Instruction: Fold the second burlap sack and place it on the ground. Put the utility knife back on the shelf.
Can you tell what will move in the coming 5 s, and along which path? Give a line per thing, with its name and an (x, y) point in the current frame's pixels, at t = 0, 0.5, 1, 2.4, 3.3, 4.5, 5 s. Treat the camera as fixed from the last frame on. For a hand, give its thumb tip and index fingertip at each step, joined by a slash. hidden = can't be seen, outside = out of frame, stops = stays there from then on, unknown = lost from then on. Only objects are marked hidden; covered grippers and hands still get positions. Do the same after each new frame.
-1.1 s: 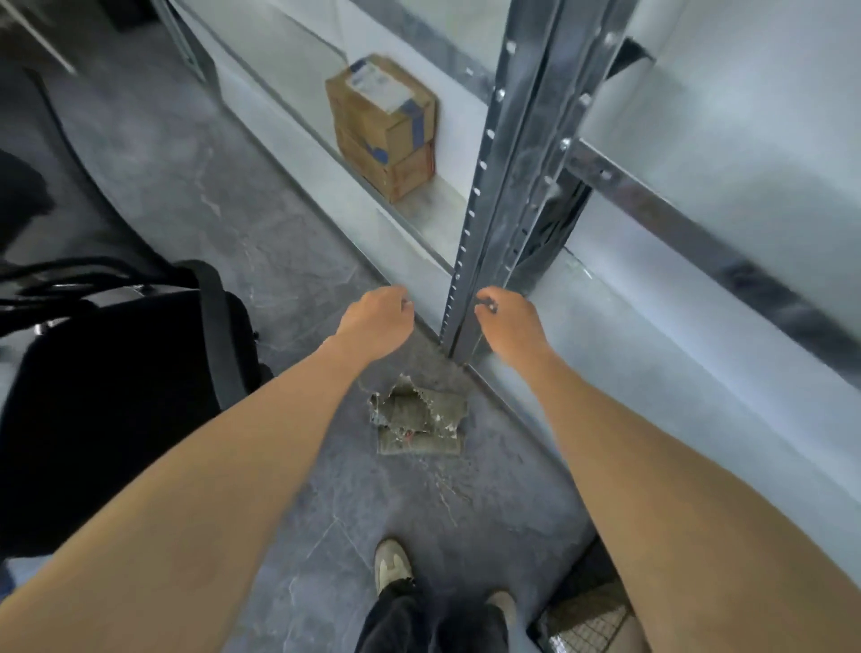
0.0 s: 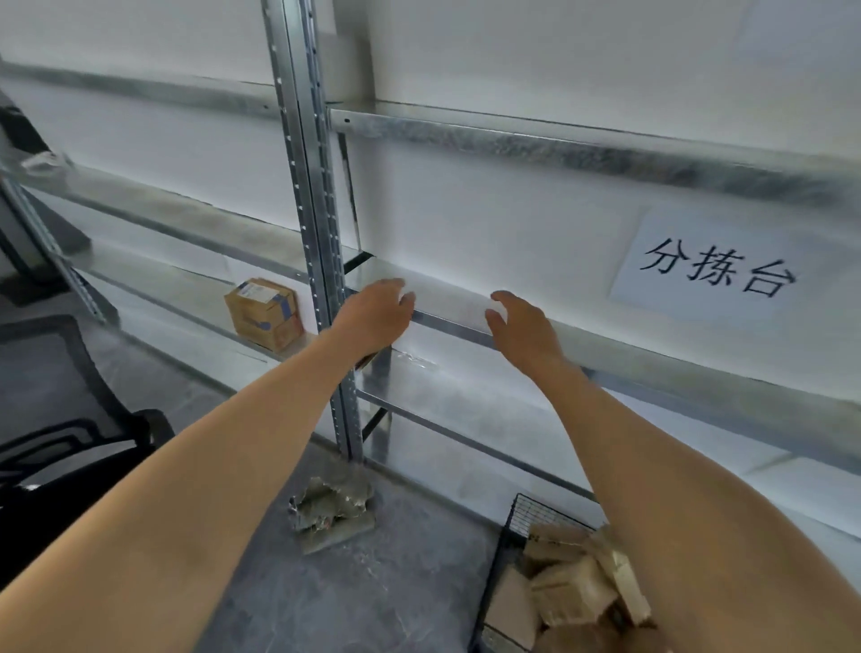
left hand: (410, 289)/(403, 280) (542, 327)/(530, 302) outside outside outside outside outside
right hand: (491, 307)/(493, 292) (680, 370)/(687, 342) outside outside outside outside outside

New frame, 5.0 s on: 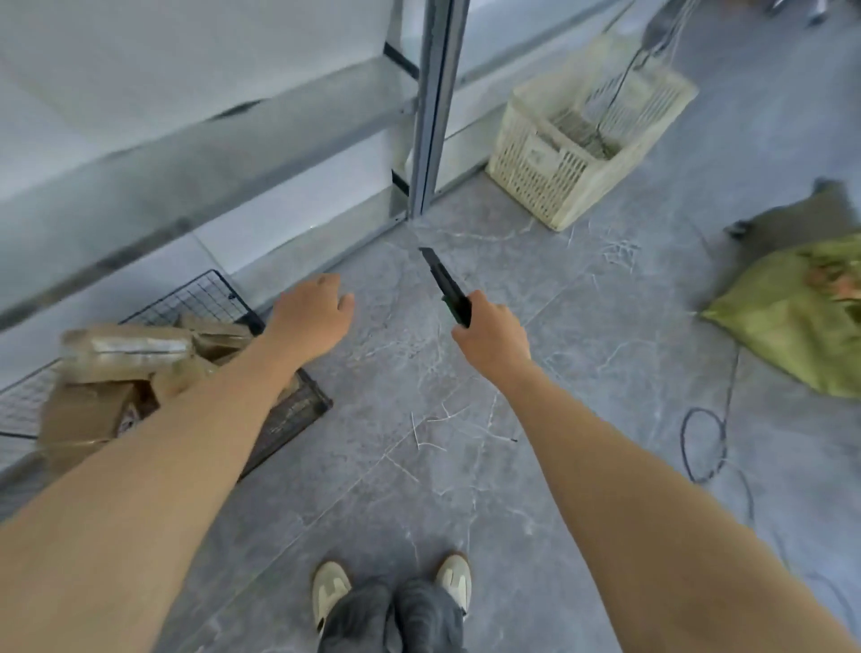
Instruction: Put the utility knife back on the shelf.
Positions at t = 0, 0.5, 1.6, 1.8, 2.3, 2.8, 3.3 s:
black utility knife: (448, 289) outside hidden hidden outside outside outside
left hand: (350, 288)/(336, 270) outside unknown
right hand: (463, 324)/(469, 311) outside unknown

